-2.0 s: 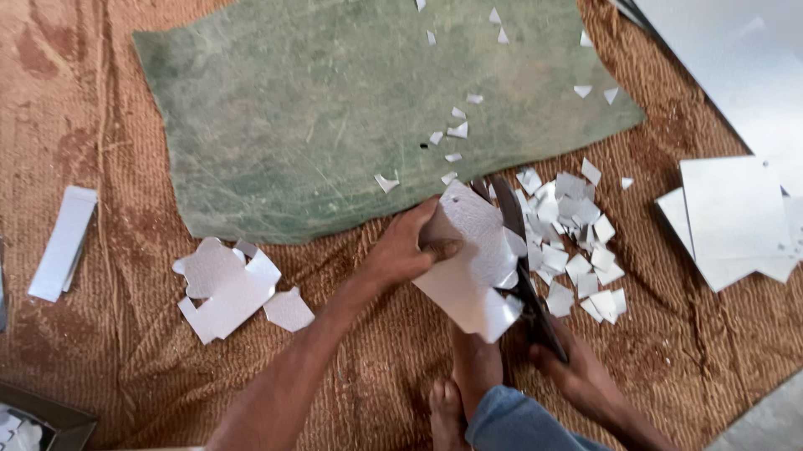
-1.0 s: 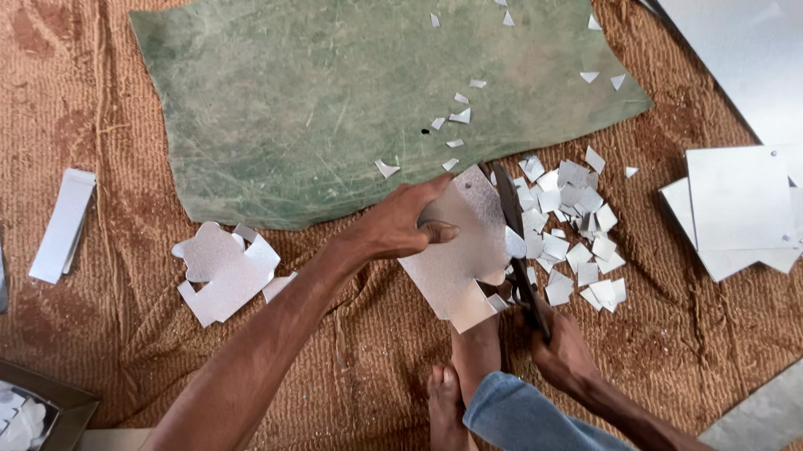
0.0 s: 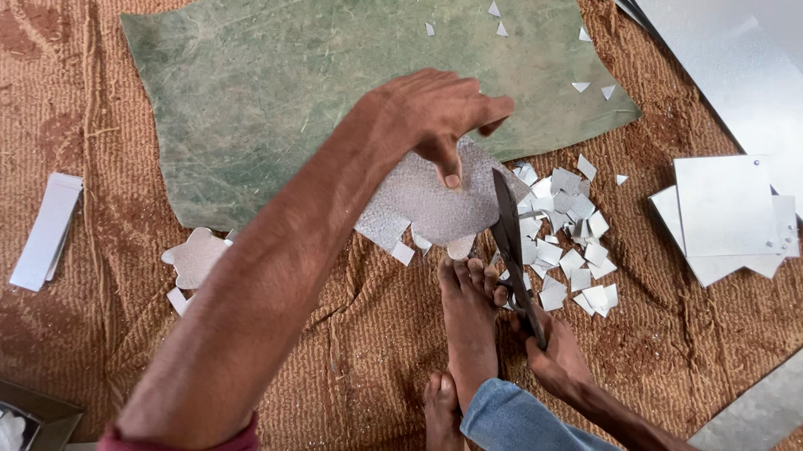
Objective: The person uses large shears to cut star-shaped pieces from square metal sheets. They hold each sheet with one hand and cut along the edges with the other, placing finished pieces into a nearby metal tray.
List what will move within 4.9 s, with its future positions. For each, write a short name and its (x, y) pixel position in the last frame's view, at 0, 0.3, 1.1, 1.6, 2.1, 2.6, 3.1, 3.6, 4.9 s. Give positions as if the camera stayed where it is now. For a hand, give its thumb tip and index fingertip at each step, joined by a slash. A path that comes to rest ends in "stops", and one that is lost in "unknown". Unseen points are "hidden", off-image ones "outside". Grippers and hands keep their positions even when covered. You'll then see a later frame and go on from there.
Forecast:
metal sheet with lobed cutout: (439, 203) (439, 189) (441, 189) (501, 153) (454, 192) (462, 198) (461, 200) (465, 213) (456, 210)
left hand: (447, 183)/(466, 133) (377, 186)/(301, 154) (417, 224)/(383, 210) (451, 145)/(455, 108) (435, 244)/(406, 231) (432, 232)/(412, 221) (432, 238)/(419, 235) (457, 263)/(440, 252) (425, 240)/(413, 225)
right hand: (533, 337)/(518, 327) (526, 332)/(518, 332) (522, 356)/(521, 292) (522, 325)/(515, 333) (533, 333)/(525, 333) (546, 360)/(538, 310) (528, 327)/(523, 331) (534, 337)/(527, 323) (536, 333)/(519, 326)

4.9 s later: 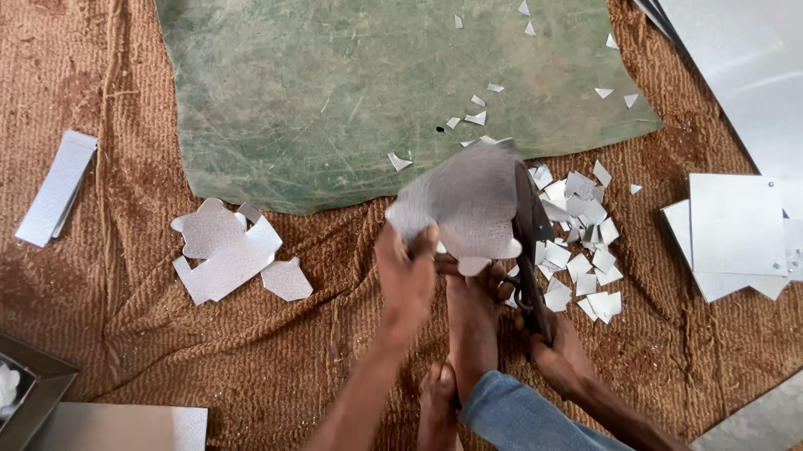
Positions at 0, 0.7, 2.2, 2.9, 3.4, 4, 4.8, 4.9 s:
large black metal shears: (527, 261) (528, 257) (508, 258) (510, 253) (510, 260) (519, 279) (510, 283) (513, 285)
metal sheet with lobed cutout: (467, 204) (471, 180) (487, 188) (486, 197) (480, 213) (508, 227) stops
left hand: (433, 231)/(422, 216) (467, 210)/(442, 217) (459, 200)/(439, 175) (467, 209)/(435, 183) (483, 199)/(524, 160) (498, 229)/(483, 257) (494, 220)/(474, 245) (498, 224)/(482, 242)
right hand: (533, 336)/(517, 328) (530, 333)/(524, 320) (519, 325)/(505, 331) (523, 340)/(504, 326) (526, 343)/(513, 300) (528, 349)/(515, 331) (520, 322)/(511, 305) (523, 331)/(518, 293)

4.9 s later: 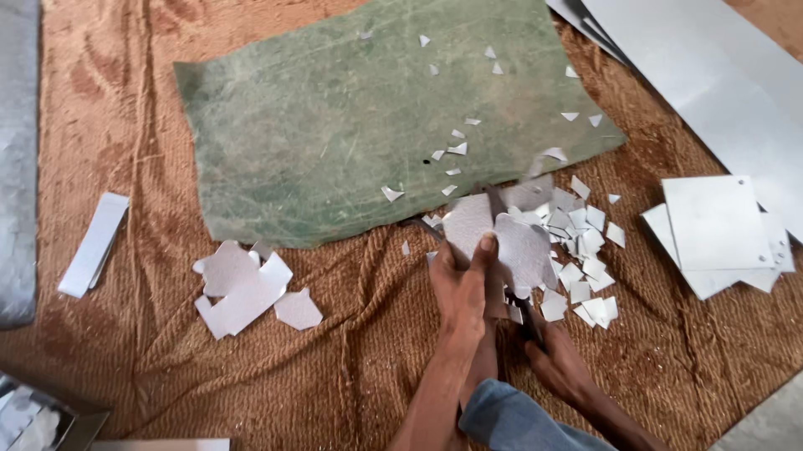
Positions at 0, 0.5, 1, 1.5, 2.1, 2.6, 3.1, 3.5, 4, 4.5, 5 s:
large black metal shears: (518, 303) (499, 233) (519, 290) (526, 306) (519, 296) (518, 276) (515, 276) (505, 270) (508, 282) (508, 281) (500, 275)
metal sheet with lobed cutout: (498, 242) (506, 268) (477, 226) (483, 262) (483, 263) (481, 271) (474, 277) (427, 198) (448, 227) (451, 233) (449, 237)
left hand: (491, 243)/(478, 261) (497, 267)/(479, 290) (469, 233)/(459, 231) (475, 267)/(448, 254) (473, 271)/(456, 258) (470, 276)/(452, 260) (459, 275)/(441, 254) (429, 196)/(419, 134) (456, 222)/(460, 167) (457, 230)/(457, 175) (454, 229)/(460, 169)
right hand: (533, 349)/(524, 311) (535, 360)/(534, 338) (545, 375)/(528, 319) (549, 375)/(546, 323) (536, 353)/(522, 332) (518, 330)/(520, 330) (529, 344)/(524, 321) (535, 357)/(531, 321) (552, 396)/(532, 333) (536, 383)/(529, 340) (526, 361)/(512, 347)

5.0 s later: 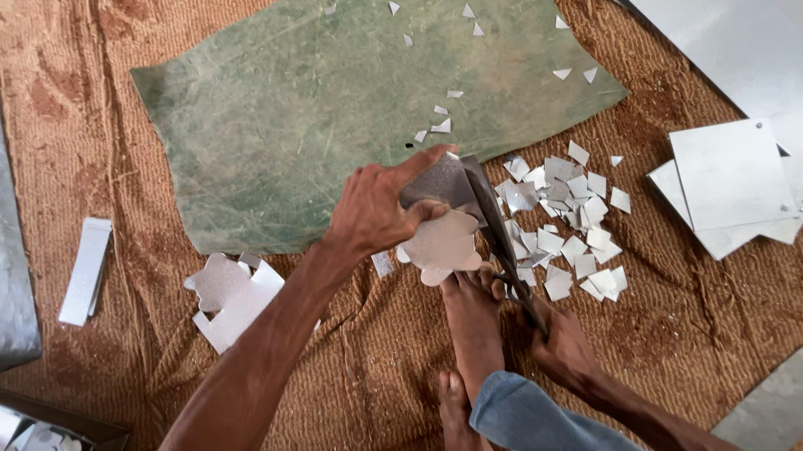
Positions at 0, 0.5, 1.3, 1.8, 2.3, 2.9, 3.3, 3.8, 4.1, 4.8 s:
metal sheet with lobed cutout: (442, 223) (446, 235) (450, 240) (417, 305) (425, 352) (426, 374) (394, 367) (217, 309) (230, 302) (230, 302)
square metal sheet: (730, 174) (730, 174) (730, 174) (730, 174) (730, 174) (730, 174) (730, 174) (730, 174) (730, 162) (699, 151)
left hand: (446, 214)/(445, 148) (459, 227)/(457, 151) (457, 232)/(461, 158) (425, 288)/(383, 225) (426, 332)/(413, 304) (438, 348)/(434, 315) (409, 341)/(399, 317) (257, 316)/(240, 320) (247, 323)/(248, 322) (452, 236)/(443, 225)
right hand: (538, 334)/(523, 321) (537, 338)/(525, 289) (538, 340)/(534, 293) (470, 302)/(487, 249) (466, 304)/(466, 272) (471, 313)/(469, 308) (463, 301)/(468, 305) (438, 292)/(426, 258) (672, 205)/(673, 188) (733, 170)/(718, 130)

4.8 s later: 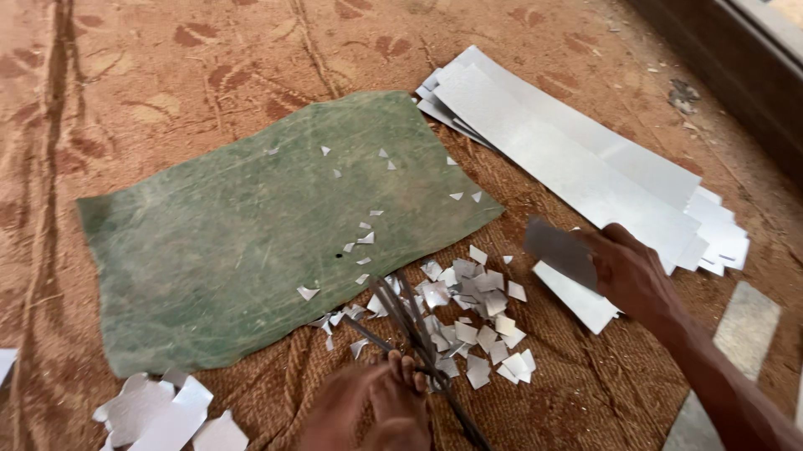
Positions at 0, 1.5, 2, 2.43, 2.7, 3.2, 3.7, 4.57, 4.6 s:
large black metal shears: (427, 355) (459, 345) (452, 343) (454, 340) (455, 337) (456, 339) (455, 339) (462, 345) (462, 345)
square metal sheet: (562, 252) (334, 294) (329, 294) (355, 335) (342, 303) (367, 349) (344, 332) (352, 326) (351, 326)
left hand: (383, 336)/(376, 327) (337, 303)/(269, 284) (341, 307)/(269, 286) (366, 337)/(301, 364) (350, 324)/(278, 321) (385, 364)/(328, 399) (345, 325)/(296, 271) (354, 323)/(335, 259) (354, 323)/(334, 258)
right hand: (594, 264)/(576, 235) outside/(482, 393) (489, 421)/(471, 408) (481, 413)/(474, 412) (491, 410)/(474, 382) (477, 407)/(470, 396) (493, 426)/(471, 388) (503, 444)/(485, 400) (502, 443)/(483, 400)

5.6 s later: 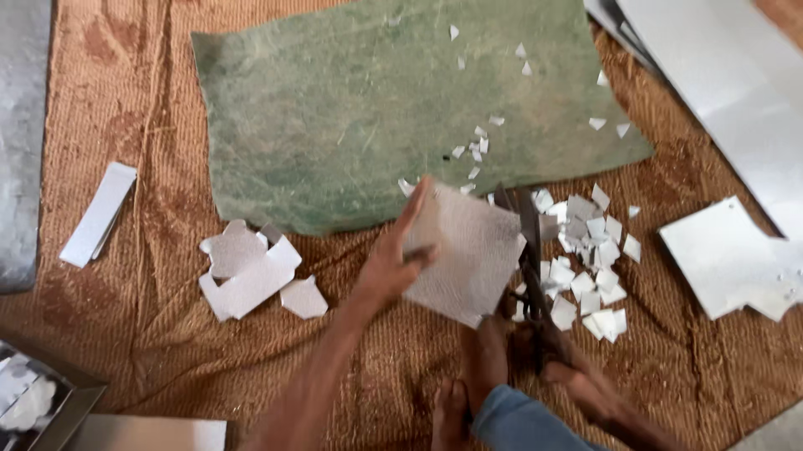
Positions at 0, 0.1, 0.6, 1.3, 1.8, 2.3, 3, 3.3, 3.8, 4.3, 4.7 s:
square metal sheet: (459, 253) (462, 260) (485, 289) (397, 271) (409, 295) (388, 153) (477, 187) (476, 184) (478, 181) (547, 191) (588, 211)
left hand: (434, 262)/(413, 191) (438, 258)/(423, 183) (464, 295)/(423, 238) (409, 308)/(394, 297) (416, 282)/(373, 220) (350, 142)/(304, 119) (438, 174)/(404, 139) (434, 175)/(406, 131) (438, 179)/(407, 131) (508, 147)/(544, 91) (614, 170)/(670, 148)
right hand: (548, 373)/(536, 329) (556, 383)/(542, 324) (539, 352)/(537, 335) (531, 335)/(528, 330) (533, 346)/(521, 328) (561, 387)/(543, 326) (559, 393)/(537, 331) (536, 380)/(525, 342) (529, 357)/(520, 349) (536, 378)/(523, 336) (532, 369)/(528, 324)

